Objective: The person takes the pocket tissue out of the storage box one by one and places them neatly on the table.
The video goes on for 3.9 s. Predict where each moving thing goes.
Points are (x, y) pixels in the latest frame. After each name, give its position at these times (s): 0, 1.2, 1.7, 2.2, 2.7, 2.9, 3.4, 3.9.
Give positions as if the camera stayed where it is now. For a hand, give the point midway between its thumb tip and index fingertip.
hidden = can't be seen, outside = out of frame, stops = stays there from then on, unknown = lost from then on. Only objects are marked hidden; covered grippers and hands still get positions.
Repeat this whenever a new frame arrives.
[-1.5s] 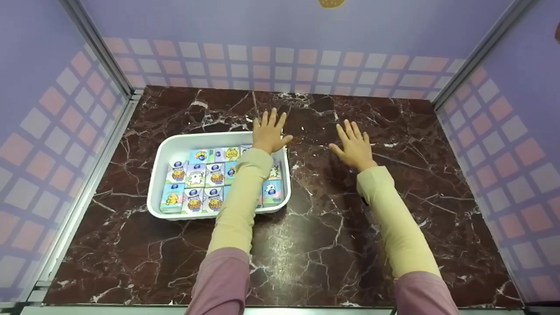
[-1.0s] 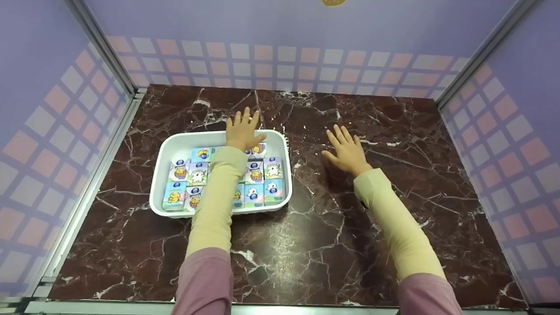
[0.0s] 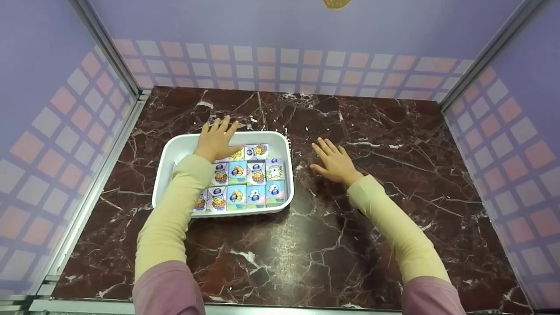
white plastic storage box: (224, 173) (224, 173) (226, 173) (226, 174) (239, 166) stops
left hand: (238, 131) (181, 152) (168, 159) (167, 159) (180, 153) stops
right hand: (309, 152) (289, 160) (286, 164) (286, 164) (297, 156) (297, 156) (285, 168) (278, 182)

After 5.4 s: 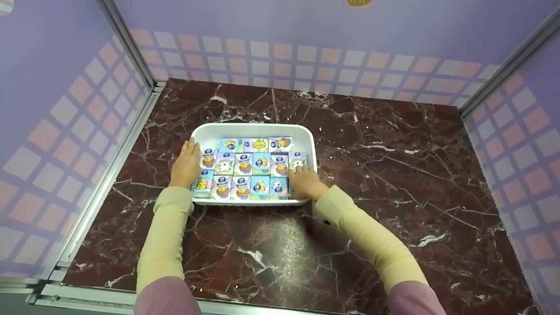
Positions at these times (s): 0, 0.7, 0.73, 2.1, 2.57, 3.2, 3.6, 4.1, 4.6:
blue pocket tissue pack: (297, 186) (297, 186) (297, 186) (302, 164) (320, 152) (336, 159) (337, 165) stops
right hand: (288, 180) (290, 182) (290, 182) (300, 160) (316, 151) (333, 156) (336, 161) (337, 161) (334, 157)

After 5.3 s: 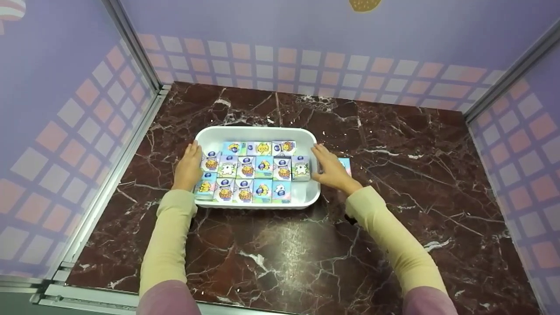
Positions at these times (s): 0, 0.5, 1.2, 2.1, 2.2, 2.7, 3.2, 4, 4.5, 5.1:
purple tissue pack with white cartoon: (301, 168) (301, 168) (300, 168) (300, 169) (300, 169) (303, 153) (326, 149) (339, 182) (343, 190) (342, 186)
right hand: (310, 157) (298, 163) (297, 163) (296, 162) (296, 161) (301, 149) (326, 145) (338, 178) (343, 186) (342, 183)

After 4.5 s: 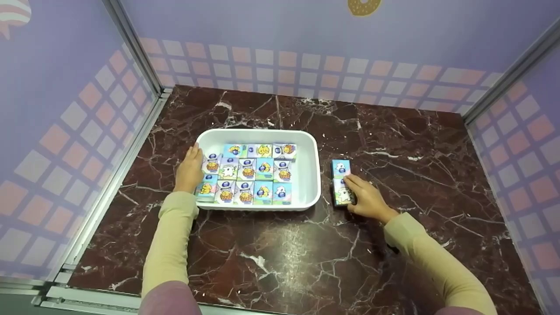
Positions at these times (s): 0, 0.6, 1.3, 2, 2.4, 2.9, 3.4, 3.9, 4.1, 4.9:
right hand: (344, 188) (342, 185) (342, 180) (343, 178) (325, 171) (287, 181) (281, 185) (280, 186) (280, 186) (283, 190)

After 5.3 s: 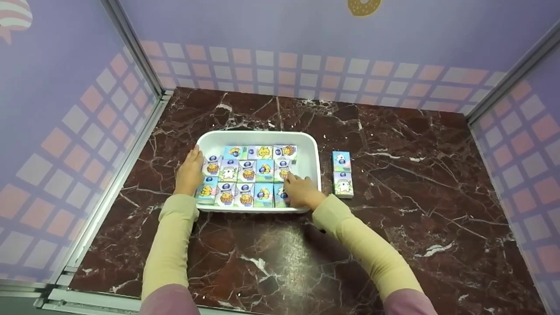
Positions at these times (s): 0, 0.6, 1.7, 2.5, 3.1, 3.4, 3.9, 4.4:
blue pocket tissue pack: (283, 195) (284, 195) (299, 175) (334, 180) (340, 201) (344, 206) stops
right hand: (284, 188) (286, 186) (303, 170) (335, 180) (340, 199) (345, 203) stops

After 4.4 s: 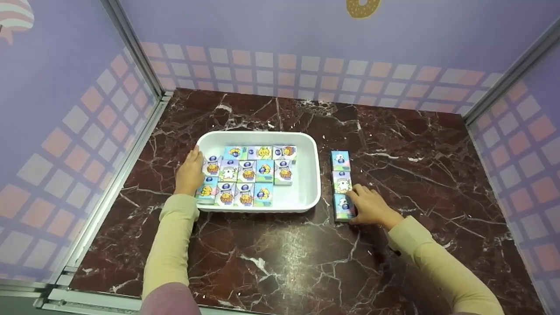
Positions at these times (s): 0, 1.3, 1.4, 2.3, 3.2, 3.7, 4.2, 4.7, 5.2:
purple tissue pack with orange cartoon: (283, 171) (283, 171) (283, 171) (283, 171) (283, 171) (283, 172) (284, 175) (287, 170) (301, 154)
right hand: (344, 204) (331, 184) (326, 181) (293, 174) (284, 170) (282, 170) (285, 172) (286, 167) (302, 149)

